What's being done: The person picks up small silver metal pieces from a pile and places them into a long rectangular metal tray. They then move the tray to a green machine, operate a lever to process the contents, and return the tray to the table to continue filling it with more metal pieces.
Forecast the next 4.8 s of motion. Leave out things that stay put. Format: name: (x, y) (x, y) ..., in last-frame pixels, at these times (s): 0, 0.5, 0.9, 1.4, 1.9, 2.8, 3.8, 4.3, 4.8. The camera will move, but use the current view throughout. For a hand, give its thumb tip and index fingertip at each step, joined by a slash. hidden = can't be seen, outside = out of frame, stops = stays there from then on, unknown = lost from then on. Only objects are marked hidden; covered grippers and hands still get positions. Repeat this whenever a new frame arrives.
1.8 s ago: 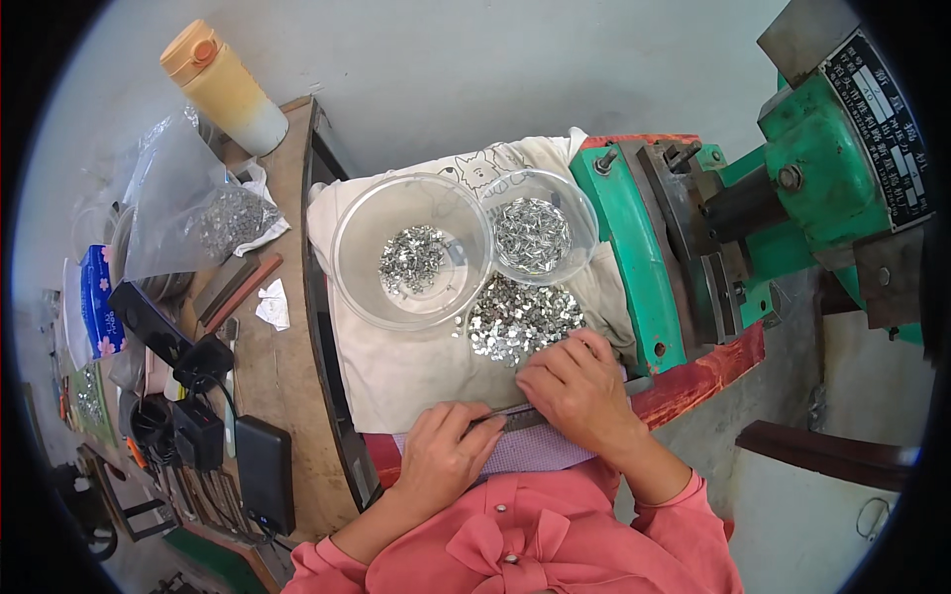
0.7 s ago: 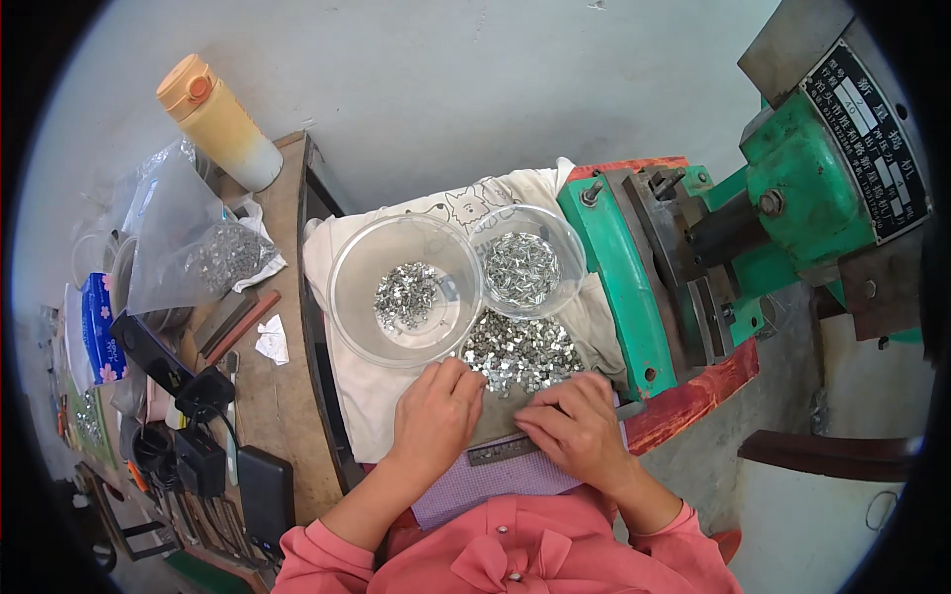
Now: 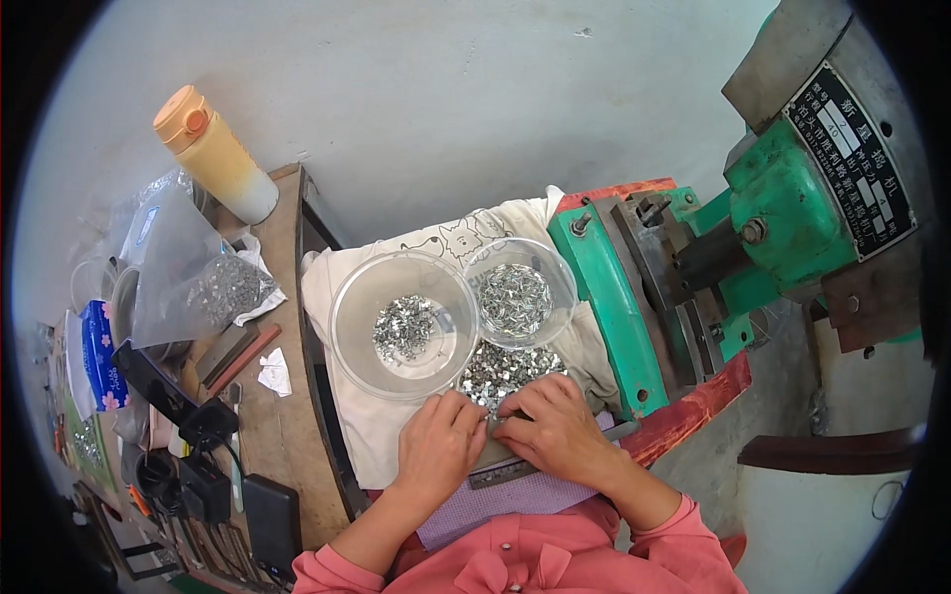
long slotted metal tray: (504, 472) (504, 472) (504, 472) (511, 470) (505, 472) (500, 474) (515, 469) stops
left hand: (478, 428)/(480, 416) (474, 434)/(474, 423) (466, 445)/(467, 438) (489, 482)/(488, 478) (489, 489)/(481, 471) (487, 492)/(480, 472) (495, 490)/(489, 470) (517, 485)/(513, 468) (507, 482)/(503, 467)
right hand: (508, 441)/(504, 432) (520, 442)/(523, 432) (534, 466)/(537, 459) (511, 424)/(509, 415) (510, 427)/(514, 420) (496, 426)/(495, 417) (551, 457)/(558, 447) (545, 473)/(549, 462) (535, 447)/(533, 437)

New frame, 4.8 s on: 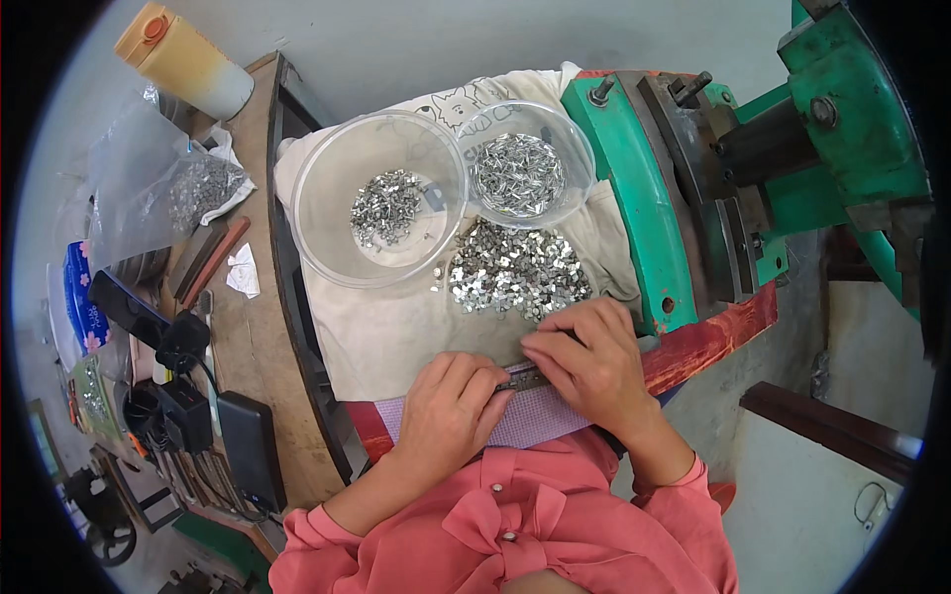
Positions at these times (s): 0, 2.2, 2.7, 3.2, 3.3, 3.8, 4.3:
left hand: (503, 398)/(499, 379) (495, 396)/(495, 386) (503, 392)/(506, 384) (469, 362)/(471, 353) (460, 355)/(462, 344) (453, 360)/(458, 347) (451, 360)/(460, 346)
right hand: (538, 357)/(536, 344) (498, 335)/(494, 328) (532, 350)/(541, 338) (537, 374)/(545, 358) (533, 351)/(536, 336) (511, 322)/(512, 311) (506, 324)/(498, 314)

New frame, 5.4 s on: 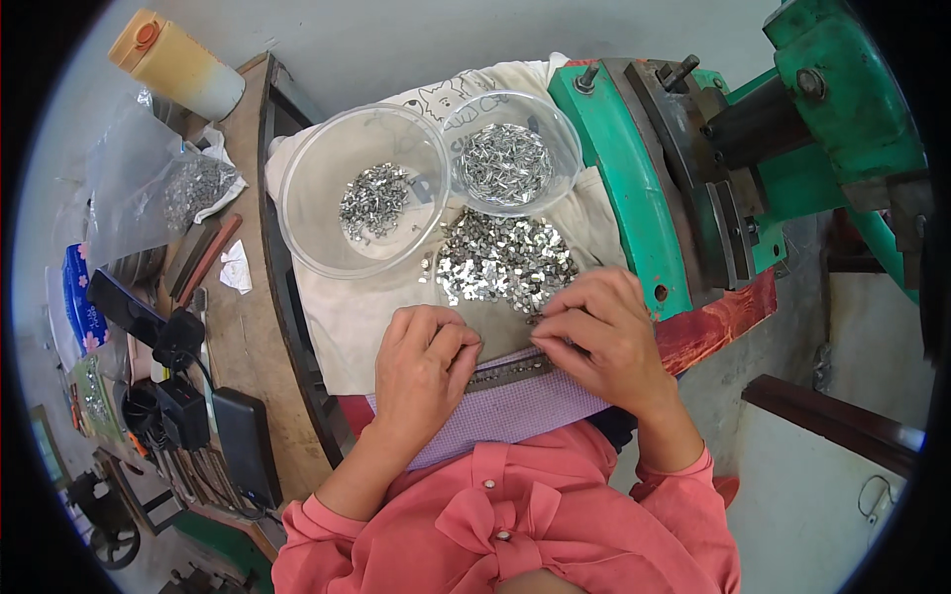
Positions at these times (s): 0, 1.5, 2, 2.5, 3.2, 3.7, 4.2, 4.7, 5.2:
long slotted metal tray: (505, 373) (500, 376) (508, 372) (506, 373) (490, 376) (499, 373) (501, 372) (480, 378) (499, 373)
left hand: (470, 350)/(469, 340) (493, 385)/(491, 371) (490, 385)/(490, 372) (486, 392)/(483, 378) (468, 398)/(462, 381) (466, 395)/(469, 385) (474, 393)/(475, 382) (454, 401)/(447, 385) (455, 398)/(448, 385)
right hand: (543, 341)/(550, 334) (525, 380)/(523, 370) (570, 395)/(570, 379) (576, 378)/(573, 363) (523, 397)/(503, 382) (564, 376)/(553, 361) (562, 382)/(553, 368) (540, 387)/(528, 372) (564, 380)/(563, 371)

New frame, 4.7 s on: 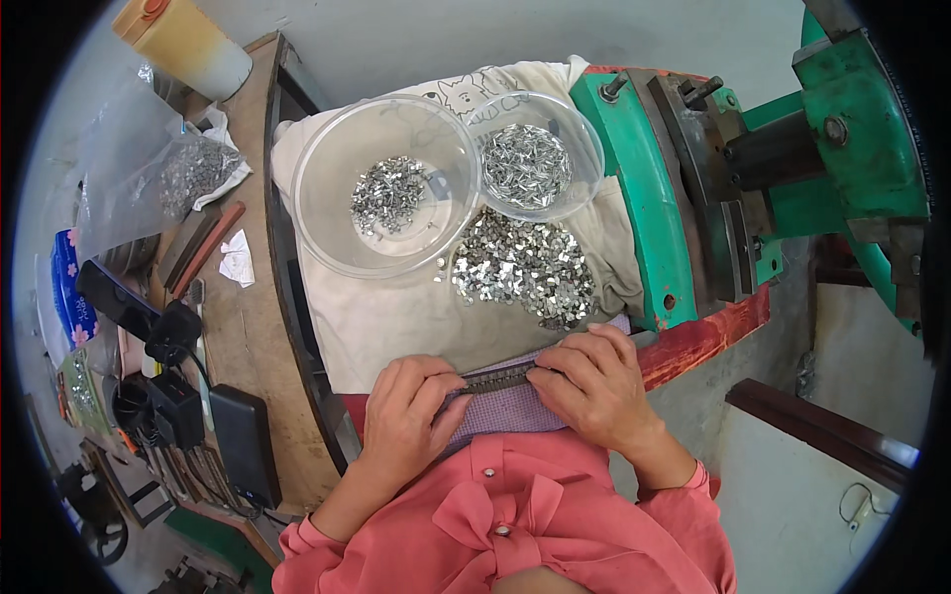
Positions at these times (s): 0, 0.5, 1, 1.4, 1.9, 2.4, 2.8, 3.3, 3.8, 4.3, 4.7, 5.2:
long slotted metal tray: (495, 380) (512, 376) (502, 378) (502, 377) (506, 373) (509, 373) (502, 371) (498, 367) stops
left hand: (460, 400)/(456, 384) (461, 397)/(456, 385) (465, 401)/(458, 379) (464, 402)/(458, 377) (459, 398)/(453, 377) (455, 398)/(451, 377) (447, 394)/(447, 375) (445, 390)/(441, 365) stops
right hand: (547, 387)/(536, 373) (569, 381)/(570, 373) (559, 376)/(553, 362) (559, 376)/(551, 358) (586, 373)/(581, 362) (565, 382)/(567, 359) (552, 376)/(554, 355) (549, 370)/(551, 353) (549, 370)/(553, 348) (548, 367)/(553, 346) (548, 368)/(554, 348) (556, 366)/(565, 352)

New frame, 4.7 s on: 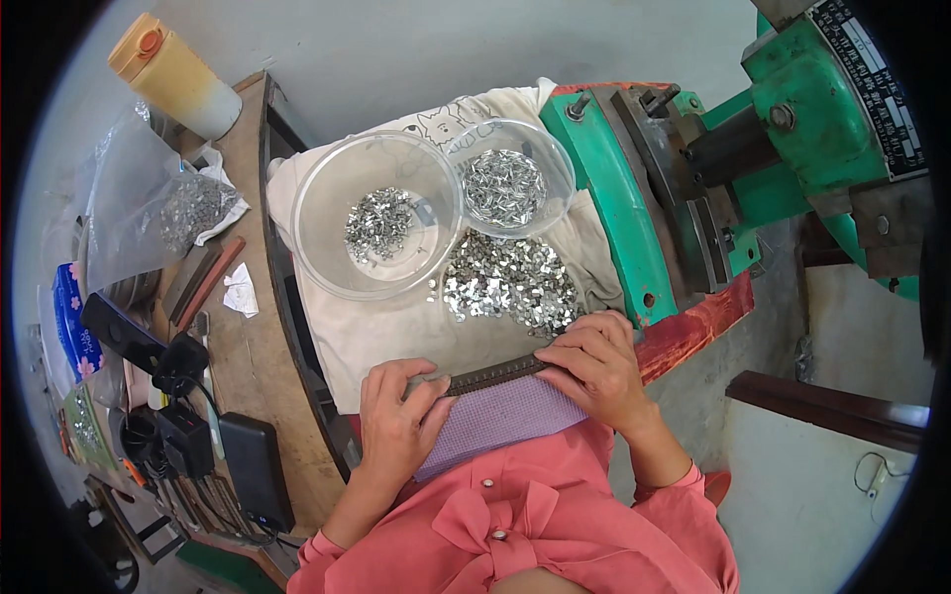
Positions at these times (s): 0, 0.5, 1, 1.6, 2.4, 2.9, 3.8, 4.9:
right hand: (542, 375)/(545, 355) (549, 373)/(555, 359) (549, 368)/(549, 359) (525, 341)/(528, 335) (556, 346)/(560, 335) (549, 366)/(551, 354) (550, 372)/(547, 362) (501, 194)/(499, 196)

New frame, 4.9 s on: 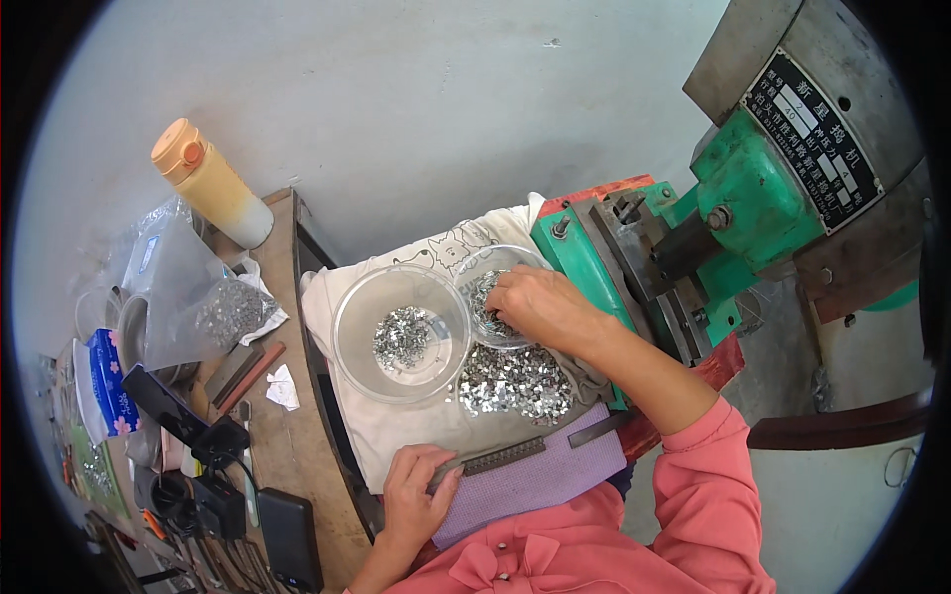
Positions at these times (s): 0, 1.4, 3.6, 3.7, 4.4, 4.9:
left hand: (456, 473)/(449, 455) (490, 324)/(487, 308) (500, 272)/(495, 270) (501, 272)/(497, 270) (514, 287)/(515, 284) (513, 288)/(510, 286)
right hand: (503, 306)/(501, 307) (509, 293)/(507, 293) (509, 279)/(495, 266) (509, 278)/(495, 266) (520, 273)/(512, 275) (515, 273)/(507, 269)

